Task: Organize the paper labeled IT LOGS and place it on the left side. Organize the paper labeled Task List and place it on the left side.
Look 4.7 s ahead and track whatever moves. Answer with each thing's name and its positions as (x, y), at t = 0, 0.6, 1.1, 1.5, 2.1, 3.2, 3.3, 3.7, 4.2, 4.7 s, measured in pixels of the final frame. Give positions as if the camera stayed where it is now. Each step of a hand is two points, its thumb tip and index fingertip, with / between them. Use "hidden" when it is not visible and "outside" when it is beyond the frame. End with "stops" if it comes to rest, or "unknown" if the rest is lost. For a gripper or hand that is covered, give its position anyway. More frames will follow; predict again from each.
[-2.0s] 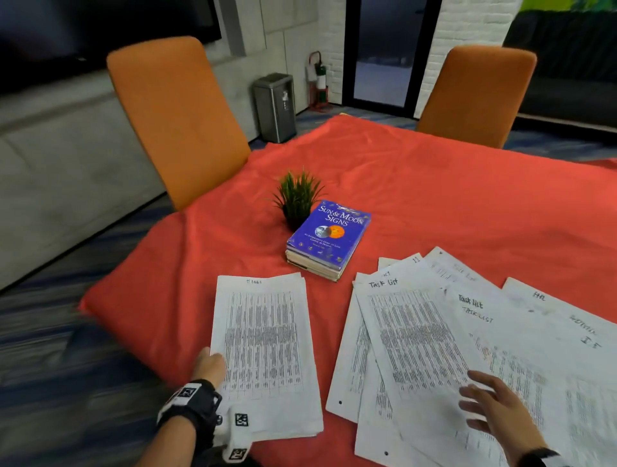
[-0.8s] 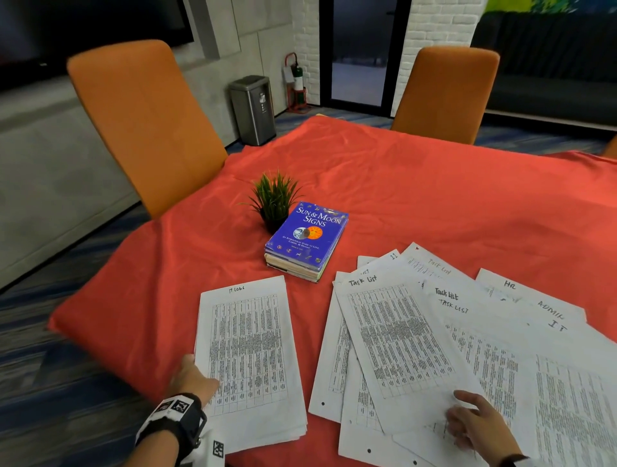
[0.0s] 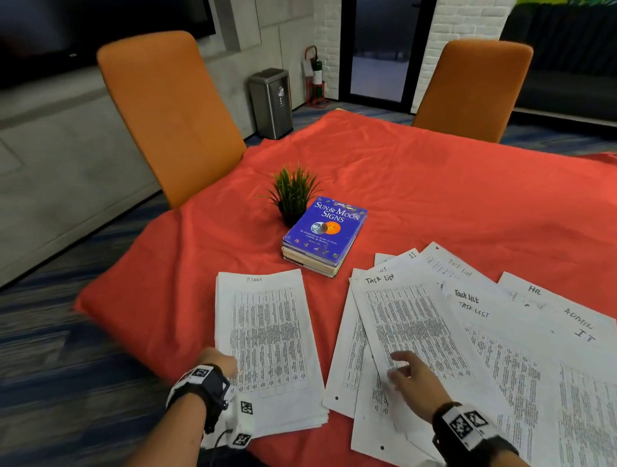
IT LOGS paper stack: (269, 347) (338, 289) (399, 315) (403, 313) (399, 304) (260, 334) stops
Task List paper stack with black heading: (416, 337) (416, 337) (416, 337) (416, 337) (416, 337) (416, 337) (415, 339) (414, 345) (396, 379) (409, 374)
left hand: (231, 372)/(220, 364) (291, 311)/(289, 294) (340, 294)/(346, 278) (342, 300)/(341, 273) (343, 306)/(347, 289) (319, 334)/(323, 331) (351, 354)/(357, 353) (373, 355)/(368, 358) (349, 369)/(361, 360) (360, 370)/(375, 365)
right hand: (390, 372)/(389, 357) (389, 285)/(384, 271) (460, 318)/(459, 293) (465, 324)/(459, 302) (455, 321)/(444, 304) (480, 394)/(503, 389) (479, 391)/(507, 390) (465, 404)/(472, 410) (524, 426)/(570, 440) (542, 414)/(532, 423)

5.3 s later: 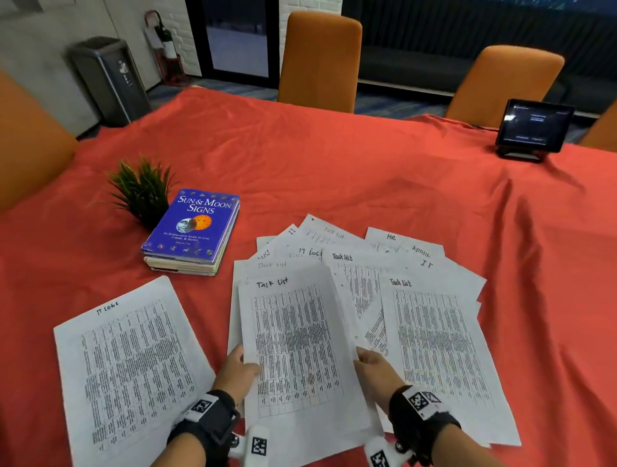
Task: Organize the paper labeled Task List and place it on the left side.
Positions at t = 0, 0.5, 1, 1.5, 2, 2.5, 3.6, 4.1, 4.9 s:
Task List paper stack with black heading: (299, 358) (289, 360) (250, 334) (304, 362) (309, 291) (327, 257) (275, 281) (279, 283) (281, 281)
left hand: (258, 368)/(262, 350) (249, 363)/(241, 341) (208, 351)/(212, 353) (252, 355)/(256, 339) (262, 289)/(251, 276) (260, 270)/(237, 249) (220, 290)/(217, 266) (215, 291)/(211, 263) (228, 302)/(231, 292)
right hand: (348, 366)/(336, 370) (358, 349)/(366, 342) (382, 357)/(371, 352) (353, 344)/(345, 356) (357, 317)/(347, 310) (366, 277)/(366, 261) (325, 300)/(315, 280) (327, 287)/(321, 271) (322, 293)/(314, 279)

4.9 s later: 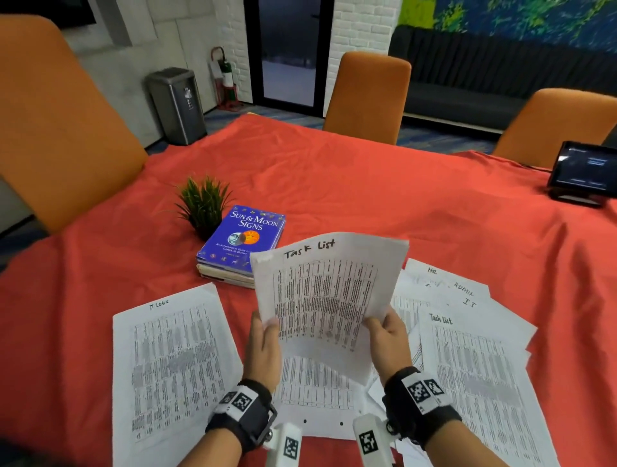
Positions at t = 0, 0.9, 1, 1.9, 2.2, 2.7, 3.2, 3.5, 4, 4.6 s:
Task List paper stack with black heading: (324, 302) (184, 372) (183, 375) (173, 369) stops
Task List paper stack with faint yellow heading: (318, 387) (318, 387) (318, 387) (330, 358) (336, 355) (386, 381) (462, 416) (487, 437) (475, 438) (457, 418)
left hand: (275, 316)/(279, 307) (118, 395)/(117, 390) (118, 399)/(116, 394) (278, 370)/(281, 365) (295, 359)/(287, 353) (316, 363)/(313, 361) (340, 380)/(343, 390) (357, 390)/(352, 396) (338, 394)/(339, 387) (330, 393)/(334, 377)
right hand: (366, 319)/(359, 305) (364, 373)/(361, 361) (365, 376)/(361, 365) (360, 380)/(355, 391) (370, 392)/(365, 403) (492, 431)/(543, 435) (547, 436)/(545, 432) (478, 432)/(474, 423) (463, 434)/(464, 427) (509, 406)/(506, 403)

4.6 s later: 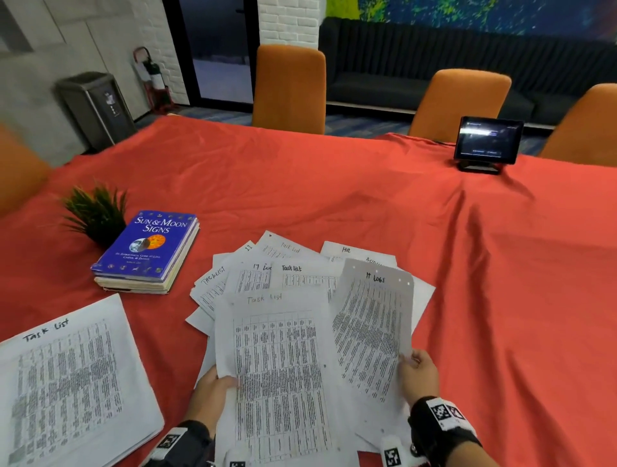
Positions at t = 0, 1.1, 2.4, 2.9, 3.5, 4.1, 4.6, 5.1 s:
Task List paper stack with faint yellow heading: (281, 380) (293, 331) (214, 322) (58, 395) (57, 391) (63, 385) stops
Task list paper stack with bold heading: (303, 277) (303, 277) (303, 277) (303, 277) (303, 277) (292, 320) (281, 313) (278, 314)
left hand: (236, 384)/(241, 367) (246, 334)/(242, 309) (172, 324)/(175, 315) outside/(4, 408) (59, 372)/(33, 367) (220, 362)/(223, 356) (264, 360)/(263, 350) (266, 358)/(265, 352)
right hand: (405, 363)/(402, 360) (346, 342)/(336, 324) (320, 310)/(318, 306) unknown

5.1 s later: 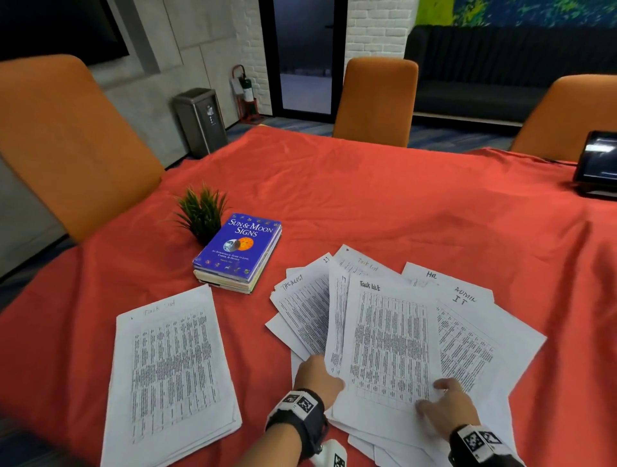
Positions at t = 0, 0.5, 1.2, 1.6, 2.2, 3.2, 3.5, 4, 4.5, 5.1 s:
Task list paper stack with bold heading: (390, 350) (377, 362) (368, 362) (319, 344) (397, 360) (431, 407) (429, 406) (431, 402) (414, 385) (434, 309)
left hand: (343, 379)/(343, 373) (327, 414)/(331, 395) (318, 381)/(328, 361) (264, 350)/(269, 337) (345, 359)/(355, 350) (344, 396)/(347, 393) (349, 385)/(344, 374) (373, 410)/(373, 395) (363, 408)/(375, 402) (333, 338)/(330, 317)
right hand: (416, 406)/(434, 391) (421, 385)/(416, 382) (408, 366)/(417, 364) (405, 374)/(405, 378) (430, 379)/(424, 374) (480, 438)/(475, 429) (479, 443)/(473, 434) (479, 437)/(472, 426) (449, 403)/(456, 405) (470, 356)/(463, 349)

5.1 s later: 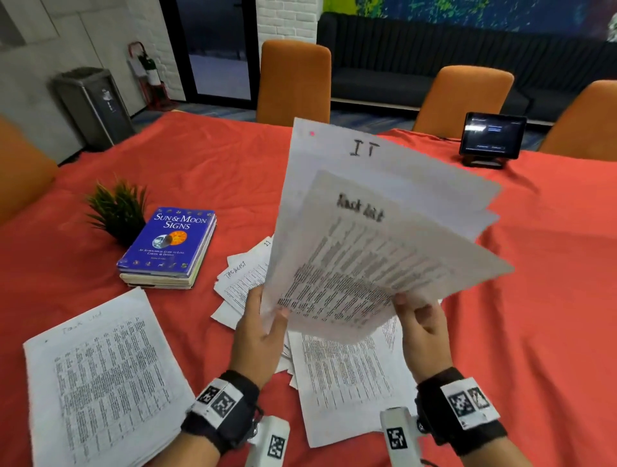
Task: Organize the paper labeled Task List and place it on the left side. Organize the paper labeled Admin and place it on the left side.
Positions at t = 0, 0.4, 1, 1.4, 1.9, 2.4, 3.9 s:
Task list paper stack with bold heading: (366, 265) (333, 320) (345, 299) (253, 335) (196, 350) (115, 388) (107, 388)
Admin paper sheet: (345, 371) (345, 371) (345, 371) (345, 371) (345, 371) (345, 371) (292, 347)
left hand: (284, 308)/(279, 290) (277, 318)/(273, 327) (288, 324)/(290, 314) (209, 358)/(209, 352) (129, 384)/(136, 370) (41, 431)/(48, 424) (249, 388)/(262, 384)
right hand: (398, 298)/(392, 294) (380, 320)/(380, 304) (369, 325)/(370, 303) (290, 313)/(281, 314) (258, 341)/(250, 328) (286, 366)/(276, 355) (379, 353)/(395, 358)

